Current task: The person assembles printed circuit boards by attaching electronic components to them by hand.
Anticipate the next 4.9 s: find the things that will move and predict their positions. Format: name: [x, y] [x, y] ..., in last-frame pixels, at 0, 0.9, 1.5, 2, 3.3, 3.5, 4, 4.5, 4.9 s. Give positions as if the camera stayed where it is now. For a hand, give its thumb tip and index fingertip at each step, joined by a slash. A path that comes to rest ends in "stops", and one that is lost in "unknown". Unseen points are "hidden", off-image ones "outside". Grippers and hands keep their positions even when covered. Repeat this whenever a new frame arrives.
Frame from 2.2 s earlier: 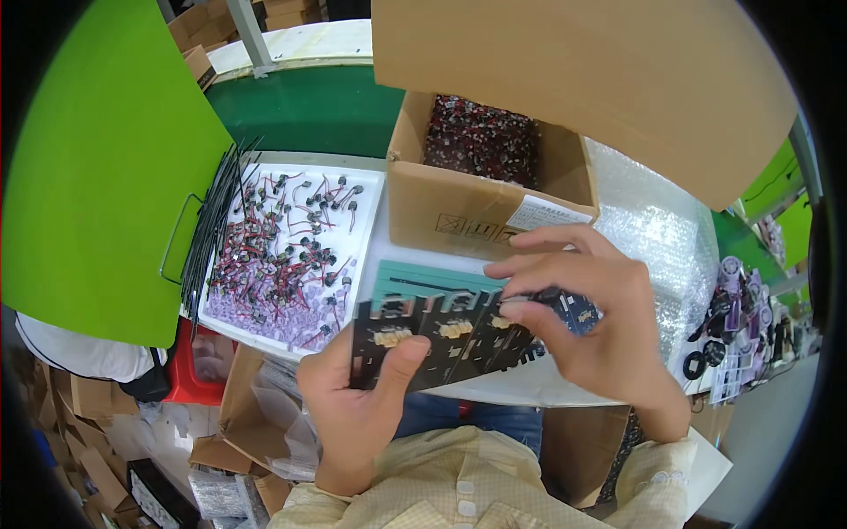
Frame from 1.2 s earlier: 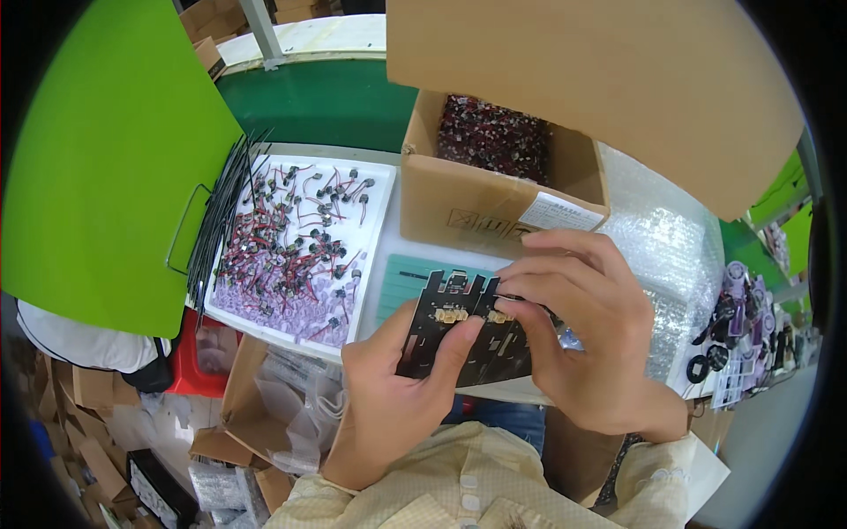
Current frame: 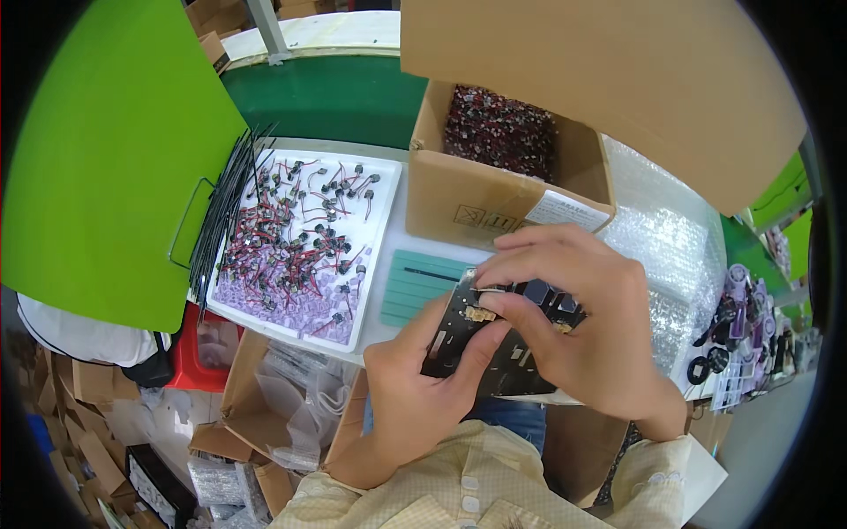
black four-section circuit board panel: [496, 337] [514, 381] [529, 314] [546, 416] [595, 412] [589, 407] [599, 399] [588, 392] [581, 398]
left hand: [497, 333]/[474, 292] [507, 368]/[485, 277] [495, 357]/[483, 316] [531, 386]/[519, 389] [586, 413]/[578, 399] [586, 405]/[574, 402] [587, 402]/[591, 384] [579, 392]/[576, 386] [580, 386]/[582, 378]
right hand: [514, 301]/[507, 281] [580, 158]/[579, 128] [568, 306]/[568, 240] [570, 403]/[575, 357] [606, 410]/[613, 385] [611, 404]/[621, 378] [708, 436]/[720, 435] [593, 401]/[604, 366] [649, 405]/[655, 387]

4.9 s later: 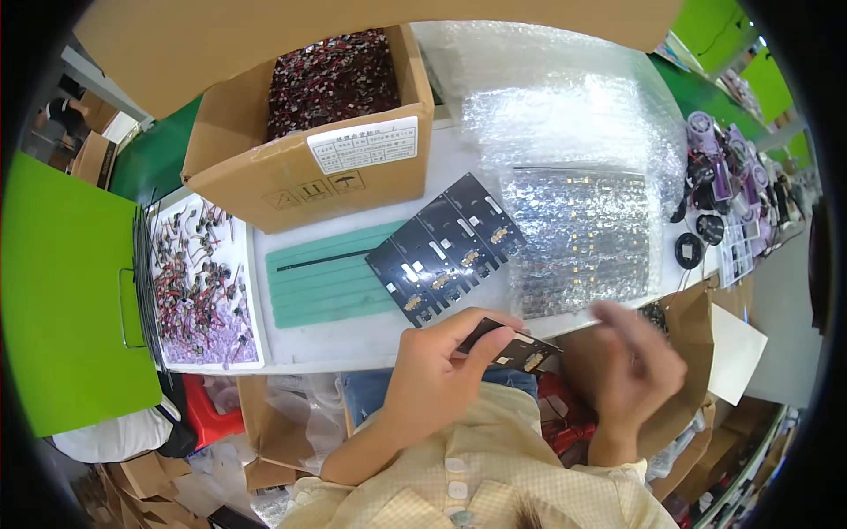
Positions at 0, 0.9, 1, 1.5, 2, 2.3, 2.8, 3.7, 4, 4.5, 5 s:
black four-section circuit board panel: [512, 348] [716, 284] [735, 310] hidden hidden hidden hidden hidden hidden hidden hidden
black four-section circuit board panel: [445, 249] [445, 249] [467, 238] [441, 279] [394, 313] [386, 308] [301, 335] [210, 308] [158, 321] [181, 298] [157, 295]
left hand: [505, 335]/[509, 322] [454, 238]/[428, 212] [468, 247]/[438, 201] [409, 262]/[379, 245] [380, 319]/[365, 291] [383, 330]/[357, 314] [276, 331]/[282, 298] [254, 335]/[239, 304] [197, 345]/[196, 301] [172, 327]/[174, 281] [170, 328]/[185, 304]
right hand: [623, 329]/[620, 308] [721, 315]/[722, 304] [743, 325]/[752, 316] [523, 294]/[527, 248] [480, 275]/[482, 263] [468, 252]/[468, 236] [363, 59]/[375, 21] [331, 251]/[338, 229] [300, 231]/[308, 218] [304, 69]/[318, 45] [321, 284]/[324, 255]

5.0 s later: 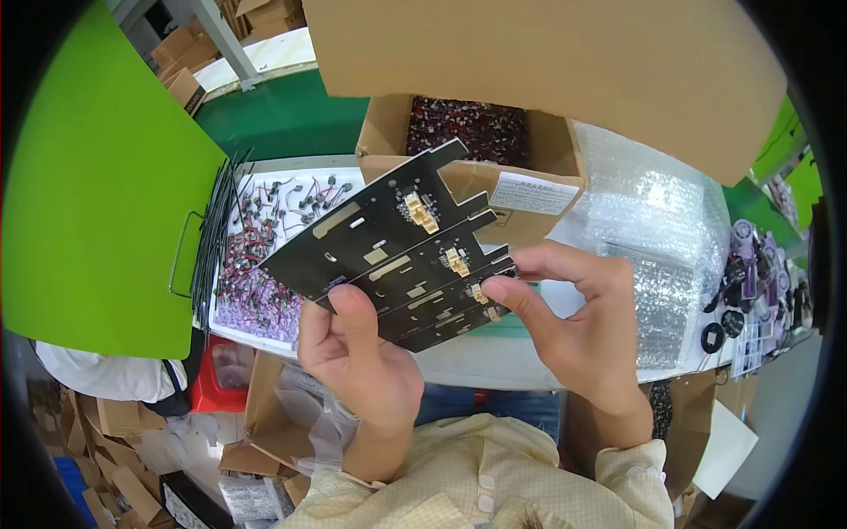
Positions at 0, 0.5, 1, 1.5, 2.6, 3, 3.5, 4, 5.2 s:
black four-section circuit board panel: [400, 254] [387, 262] [376, 283] [374, 262] [340, 270] [481, 297] [530, 335] [548, 343] [591, 400]
single black circuit board: hidden hidden hidden hidden hidden hidden [576, 266] [690, 349] [730, 413]
left hand: [335, 291]/[352, 274] [315, 325]/[320, 280] [285, 325]/[303, 293] [297, 304]/[318, 277] [266, 305]/[270, 260] [460, 306]/[447, 284] [509, 320]/[497, 327] [528, 317]/[528, 318] [598, 370]/[594, 368]
right hand: [492, 293]/[499, 271] [503, 280]/[502, 259] [536, 139]/[539, 116] [495, 315]/[495, 289] [533, 146]/[533, 96] [510, 306]/[496, 267] [587, 275]/[579, 247] [680, 351]/[679, 344] [715, 403]/[729, 388]

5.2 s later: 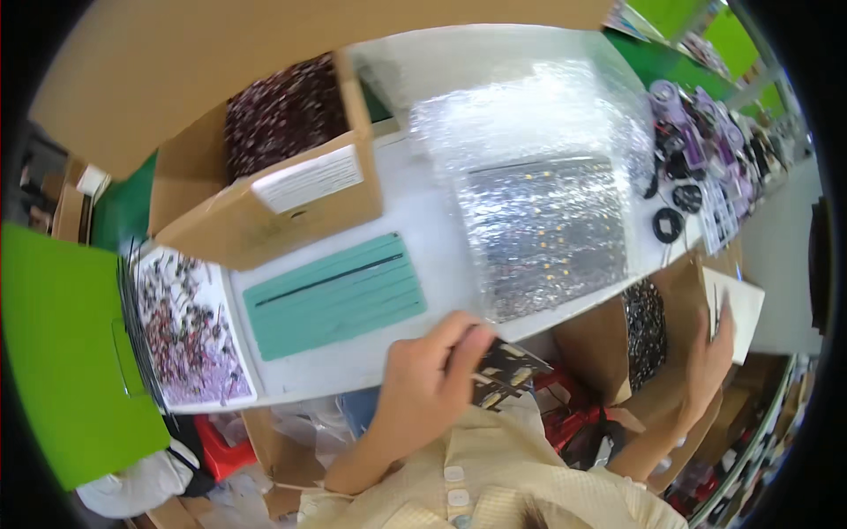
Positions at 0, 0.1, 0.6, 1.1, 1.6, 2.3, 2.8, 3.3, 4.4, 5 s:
black four-section circuit board panel: [503, 370] [555, 364] [573, 316] [599, 314] [728, 310] hidden hidden hidden hidden hidden
large black eight-section circuit board panel: hidden hidden hidden hidden hidden [541, 196] [541, 196] [617, 242] [262, 305] [282, 357]
bubble wrap sheet: [547, 235] [547, 235] [547, 235] [547, 235] [547, 235] [593, 240] [621, 302] [622, 296] [443, 318] [443, 318]
left hand: [497, 334]/[496, 330] [563, 343]/[554, 338] [525, 329]/[510, 327] [568, 339]/[556, 332] [489, 237]/[450, 233] [498, 246]/[493, 236] [528, 205]/[476, 176] [611, 135]/[596, 116] [235, 289]/[218, 279] [240, 326]/[265, 292]
right hand: [693, 305]/[704, 281] [649, 344]/[669, 293] [580, 316]/[576, 284] [645, 330]/[628, 314] [721, 318]/[726, 306] [641, 231]/[627, 190] [667, 329]/[651, 286] [655, 319]/[645, 296] [321, 277]/[310, 248] [344, 363]/[296, 343]

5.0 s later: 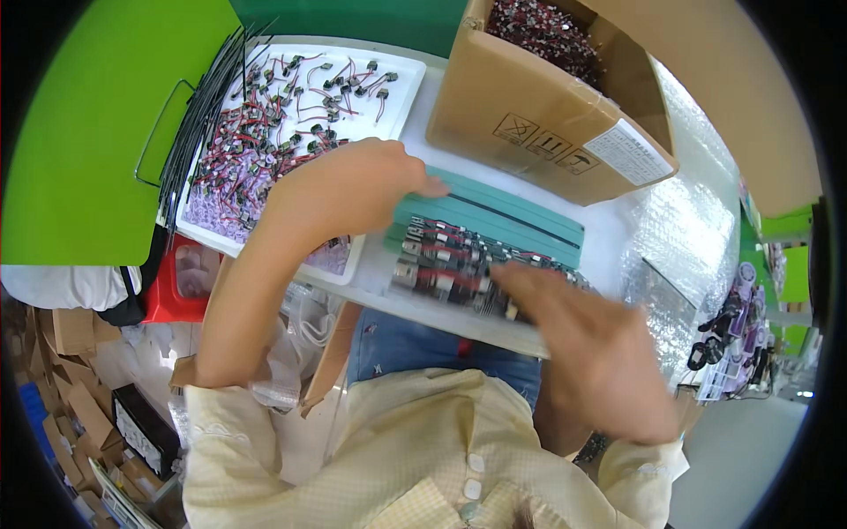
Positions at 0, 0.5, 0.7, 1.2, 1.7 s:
large black eight-section circuit board panel: [483, 268] [555, 287] [635, 276] [636, 293] [625, 317]
left hand: [379, 190]/[444, 179] [381, 186]/[436, 159] [470, 228]/[476, 198] [528, 209]/[516, 224] [531, 221]/[512, 253]
right hand: [544, 315]/[517, 265] [616, 364]/[600, 321] [691, 344]/[689, 314] [665, 364]/[667, 347] [650, 388]/[667, 348]

